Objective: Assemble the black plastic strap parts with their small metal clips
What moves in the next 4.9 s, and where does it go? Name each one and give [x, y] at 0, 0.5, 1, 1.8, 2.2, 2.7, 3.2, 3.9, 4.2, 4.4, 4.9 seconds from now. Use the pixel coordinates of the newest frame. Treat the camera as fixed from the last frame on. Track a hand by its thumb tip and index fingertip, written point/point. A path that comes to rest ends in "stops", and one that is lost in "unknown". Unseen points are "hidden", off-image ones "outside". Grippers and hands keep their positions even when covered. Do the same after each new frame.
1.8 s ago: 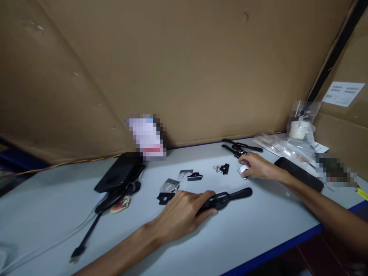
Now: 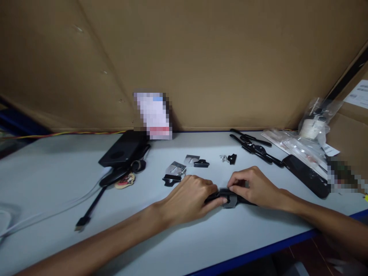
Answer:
black plastic strap handle: [228, 196] [227, 192] stops
slotted metal plate: [230, 200] [228, 197] [228, 193] [229, 195] [228, 195] [229, 194] hidden hidden hidden hidden hidden
black clamp cap: [232, 159] [232, 159] [232, 159] [231, 160] [234, 161] [241, 169] [228, 191] [229, 194] stops
left hand: [226, 197]/[208, 200] [223, 190]/[208, 196] [222, 193]/[208, 196] stops
right hand: [231, 188]/[228, 193] [229, 206]/[228, 192] [233, 196]/[228, 191] [239, 164]/[227, 155] [239, 163]/[234, 162] [237, 158]/[238, 165] [231, 184]/[227, 189] [233, 162]/[231, 159] [228, 162]/[229, 161] [227, 162]/[229, 160] [231, 165]/[228, 162]

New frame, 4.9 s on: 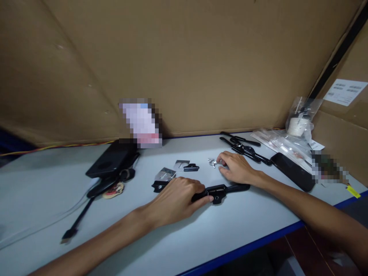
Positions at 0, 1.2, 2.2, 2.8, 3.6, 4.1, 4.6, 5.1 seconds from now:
black plastic strap handle: [217, 191] [219, 191] [212, 192] [212, 189] [211, 184] [212, 185] [214, 181] [206, 190]
left hand: [213, 195]/[195, 202] [212, 196]/[197, 201] [216, 205]/[199, 198] [215, 200]/[216, 182] [220, 194]/[216, 178] [219, 193]/[216, 177] [221, 188]/[216, 174] [212, 197]/[207, 182]
right hand: [221, 166]/[218, 163] [220, 163]/[221, 168] [225, 195]/[224, 201] [223, 191]/[220, 194] [220, 183]/[217, 182] [221, 185]/[216, 185] [213, 173]/[217, 173] [212, 194]/[210, 197]

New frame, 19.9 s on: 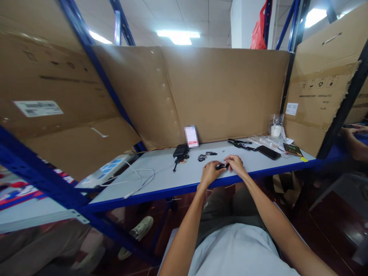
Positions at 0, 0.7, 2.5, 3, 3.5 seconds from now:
black plastic strap handle: [223, 166] [227, 167] [239, 154] stops
left hand: [225, 168]/[224, 165] [218, 162]/[219, 159] stops
right hand: [228, 161]/[224, 161] [251, 155]/[248, 154] [240, 140]/[242, 137] [241, 141]/[243, 140] unknown

